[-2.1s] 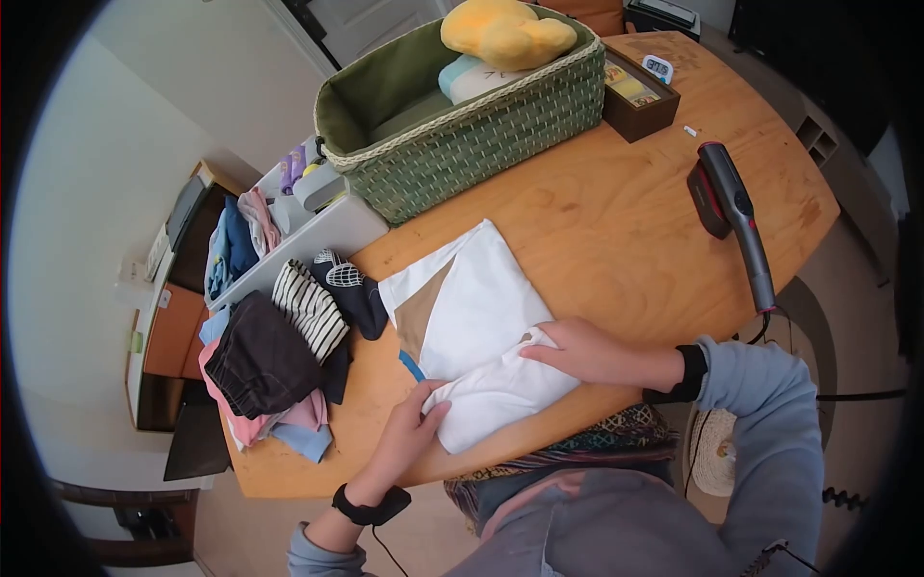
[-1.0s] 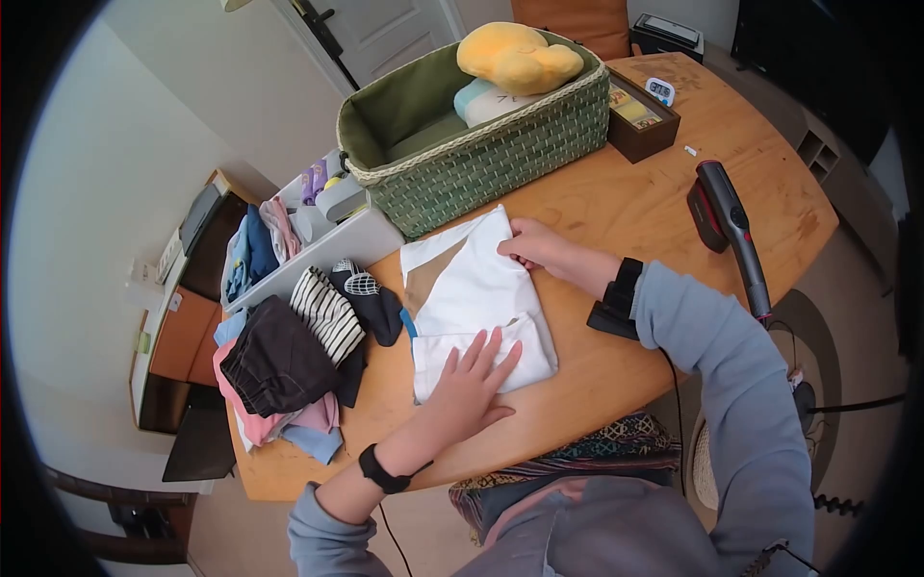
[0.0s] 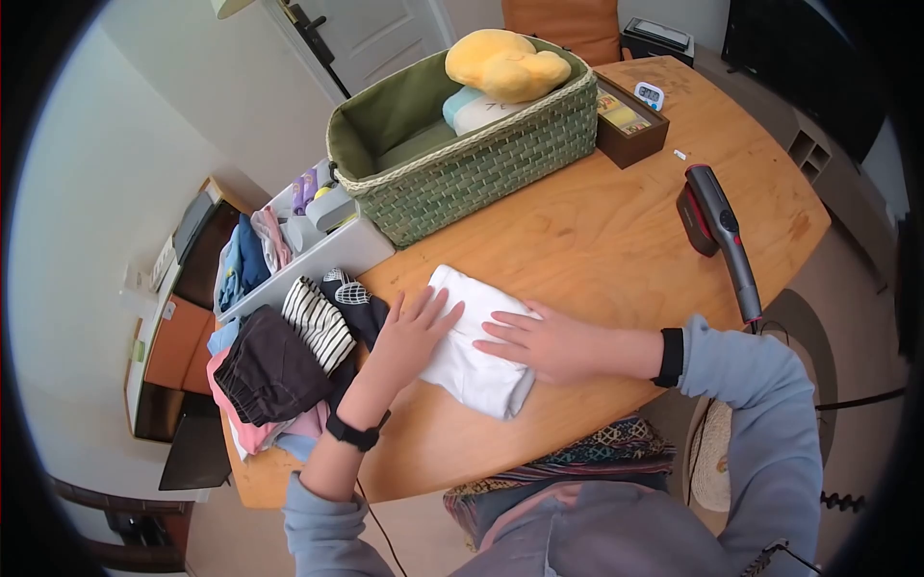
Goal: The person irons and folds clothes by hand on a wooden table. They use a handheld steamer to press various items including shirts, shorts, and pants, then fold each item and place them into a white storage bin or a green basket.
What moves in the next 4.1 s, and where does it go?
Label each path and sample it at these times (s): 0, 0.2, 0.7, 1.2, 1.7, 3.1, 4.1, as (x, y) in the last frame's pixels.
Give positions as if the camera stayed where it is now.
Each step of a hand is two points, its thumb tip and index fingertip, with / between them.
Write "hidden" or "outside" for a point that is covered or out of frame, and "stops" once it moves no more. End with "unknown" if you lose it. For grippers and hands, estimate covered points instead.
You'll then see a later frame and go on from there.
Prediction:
white garment: (471, 340) (465, 339) (471, 364) (460, 350) (454, 346) (438, 401) (367, 457)
left hand: (430, 336)/(458, 304) (448, 410)/(476, 361) (431, 413)/(436, 363) (394, 328)/(403, 322) (417, 370)/(389, 335) (427, 472)/(415, 417) (397, 509)/(381, 460)
right hand: (527, 362)/(482, 347) (535, 401)/(482, 373) (504, 372)/(474, 353) (503, 314)/(493, 320) (502, 305)/(502, 306) (472, 333)/(489, 322) (396, 434)/(408, 412)

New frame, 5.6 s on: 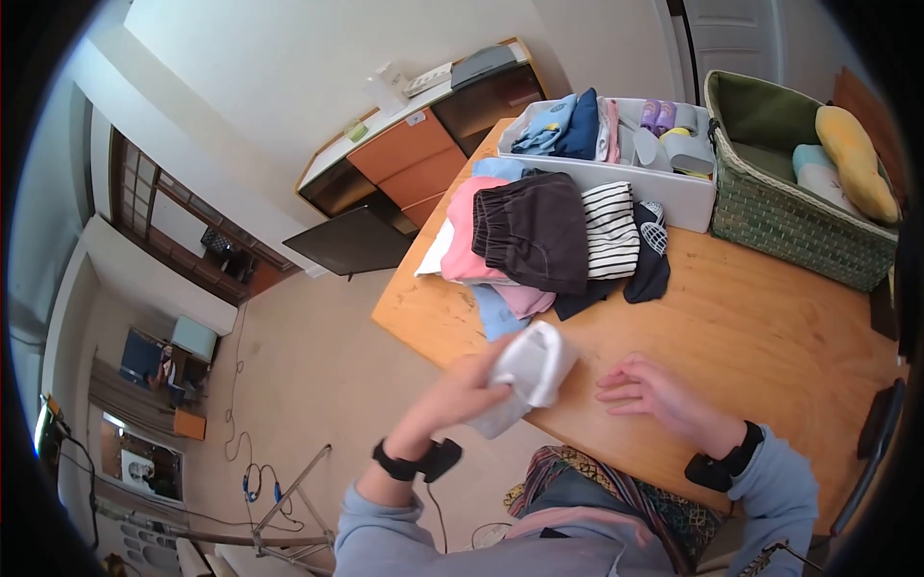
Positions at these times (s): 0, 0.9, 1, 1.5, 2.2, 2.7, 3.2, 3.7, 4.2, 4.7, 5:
white garment: (525, 375) (416, 276) (404, 280) (430, 315) (418, 309) (419, 304) (411, 298) (423, 310) stops
dark gray shorts: (533, 231) (533, 231) (533, 231) (533, 231) (533, 231) (533, 231) (532, 209) (654, 166) (727, 387) (712, 400) (708, 404)
left hand: (506, 389)/(516, 330) (386, 303)/(376, 267) (372, 305)/(364, 268) (397, 345)/(394, 294) (450, 336)/(448, 301) (461, 320)/(441, 291) (463, 304)/(444, 269) (524, 276)/(484, 217) (691, 374)/(711, 294) (767, 415)/(775, 353) (760, 418)/(768, 352)
right hand: (628, 364)/(617, 374) (639, 356)/(630, 365) (618, 364)/(611, 368) (417, 326)/(425, 296) (457, 333)/(449, 342) (480, 308)/(471, 271) (544, 247)/(538, 208) (748, 138)/(717, 124) (800, 348)/(790, 331) (757, 404)/(761, 375) (743, 423)/(756, 380)

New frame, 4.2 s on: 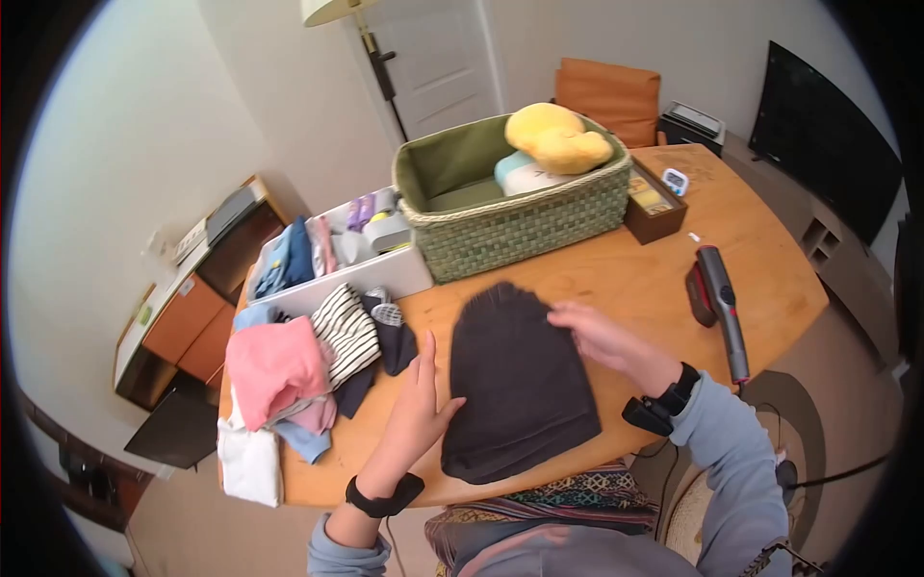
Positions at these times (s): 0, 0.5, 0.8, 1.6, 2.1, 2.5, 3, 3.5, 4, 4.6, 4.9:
dark gray shorts: (515, 387) (507, 404) (502, 410) (546, 384) (541, 387) (502, 361) (514, 403) (503, 413) (494, 419) (485, 409) (483, 397)
gray and red handheld steamer: (718, 303) (718, 303) (718, 303) (718, 303) (715, 301) (700, 300) (553, 317) (494, 352) (470, 365) (508, 346) (570, 326)
left hand: (459, 400)/(429, 335) (555, 382)/(530, 337) (549, 389)/(519, 341) (435, 394)/(432, 359) (472, 348)/(466, 322) (431, 337)/(420, 334) (441, 417)/(433, 425) (441, 352)/(444, 342) (435, 350)/(425, 353) (424, 338)/(417, 341) (416, 335)/(410, 338)
right hand: (551, 317)/(538, 311) (547, 380)/(538, 359) (544, 402)/(530, 365) (680, 315)/(680, 279) (715, 317)/(724, 304) (700, 320)/(706, 306) (570, 348)/(573, 304) (524, 388)/(517, 339) (510, 405)/(499, 350) (547, 386)/(547, 332) (602, 355)/(607, 314)

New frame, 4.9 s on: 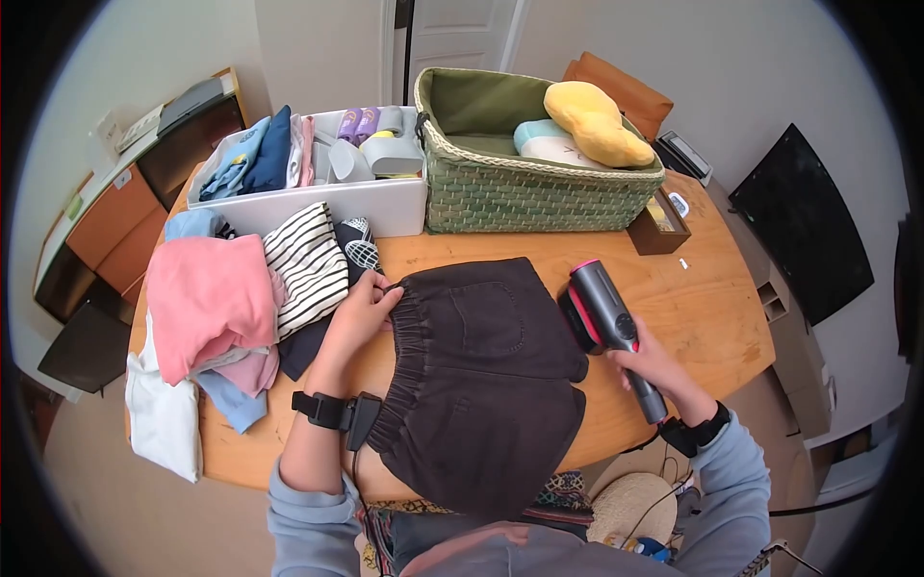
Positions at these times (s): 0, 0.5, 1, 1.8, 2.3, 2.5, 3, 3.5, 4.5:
dark gray shorts: (479, 382) (478, 389) (475, 378) (488, 380) (492, 354) (487, 351) (486, 370) (485, 378) (497, 376)
gray and red handheld steamer: (609, 325) (532, 303) (568, 284) (661, 279) stops
left hand: (400, 290)/(388, 291) (415, 305)/(402, 289) (413, 305)/(401, 288) (424, 318)/(418, 282) (420, 301)/(420, 263) (398, 311)/(414, 289) (431, 343)/(431, 302) (396, 348)/(435, 326) (435, 354)/(449, 306)
right hand: (611, 359)/(616, 317) (541, 347)/(546, 291) (576, 313)/(587, 277) (605, 315)/(614, 276) (543, 297)/(541, 284) (577, 288)/(570, 270) (565, 383)/(545, 374) (570, 362)/(566, 359) (668, 336)/(685, 299)

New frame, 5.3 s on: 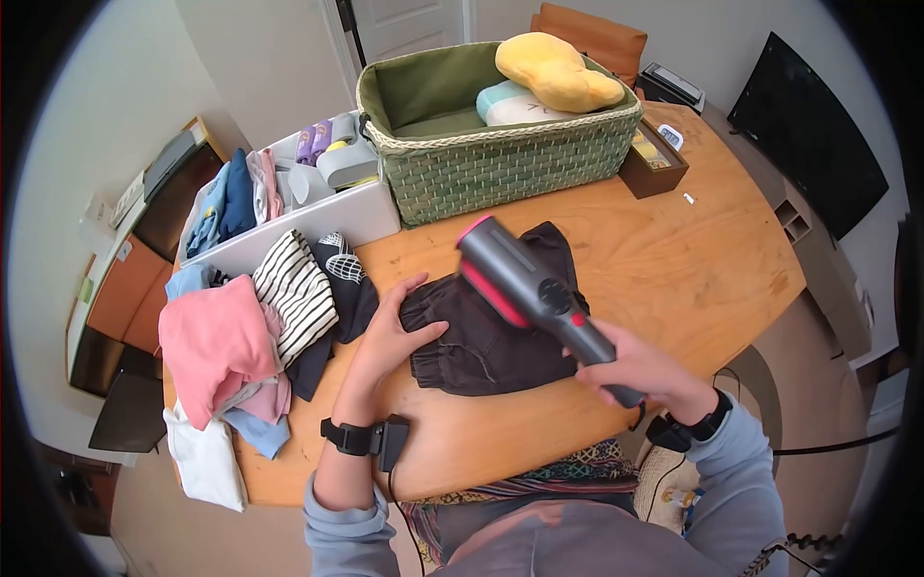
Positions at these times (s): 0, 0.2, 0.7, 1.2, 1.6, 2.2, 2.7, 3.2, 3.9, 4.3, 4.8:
dark gray shorts: (494, 325) (495, 318) (501, 308) (496, 303) (554, 342) (500, 349) (503, 348) (482, 376) (402, 439) (182, 475) (200, 457)
gray and red handheld steamer: (528, 291) (502, 308) (614, 260) (659, 261) stops
left hand: (441, 328)/(423, 274) (442, 330)/(417, 274) (439, 331)/(417, 274) (434, 316)/(384, 266) (458, 351)/(452, 246) (410, 319)/(417, 313) (422, 348)/(394, 280) (397, 387)/(370, 350) (341, 437)/(308, 390) (137, 465)/(142, 446) (169, 442)/(161, 431)
right hand: (581, 378)/(570, 347) (554, 392)/(541, 364) (632, 332)/(629, 309) (670, 316)/(670, 299) (635, 337)/(663, 257) (518, 301)/(492, 294) (519, 314)/(517, 256) (536, 343)/(531, 317) (473, 377)/(468, 350) (473, 371)/(458, 360) (457, 349)/(449, 348)

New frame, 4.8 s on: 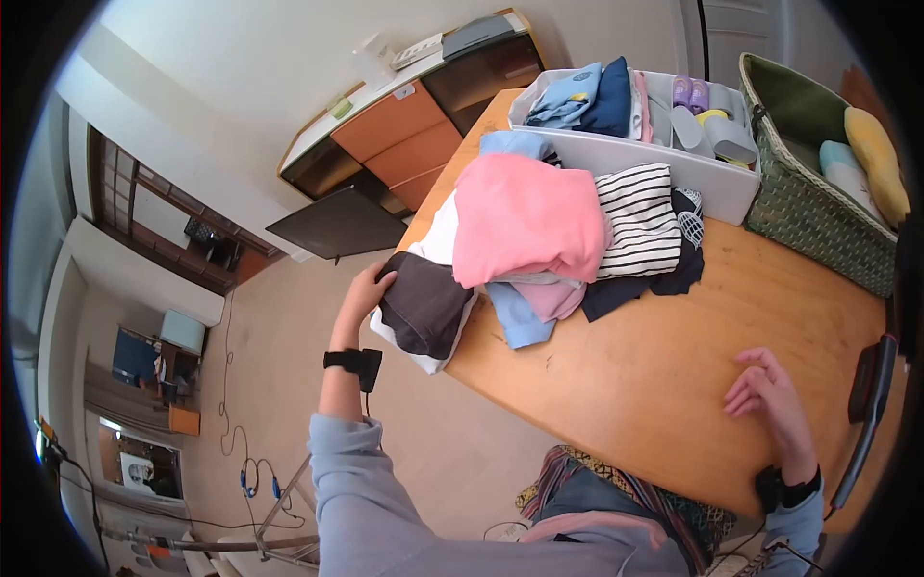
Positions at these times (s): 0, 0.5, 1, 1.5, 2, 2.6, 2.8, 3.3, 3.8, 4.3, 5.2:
dark gray shorts: (426, 303) (429, 308) (443, 313) stops
bright pink garment: (527, 219) (527, 219) (527, 219) (524, 194) (544, 220) (545, 224) (537, 222) (524, 151) (748, 357) (749, 402) (779, 347)
left hand: (394, 271)/(387, 256) (448, 297)/(431, 259) (459, 258)/(434, 212) (486, 165)/(510, 139) (572, 287)/(594, 221) (602, 275)/(612, 216) (608, 290)/(628, 238) (474, 108)/(509, 115) (710, 310)/(750, 290) (709, 387)/(704, 336) (780, 400)/(809, 369)
right hand: (752, 365)/(742, 360) (754, 373)/(743, 364) (759, 382)/(748, 372) (775, 406)/(763, 394) unknown

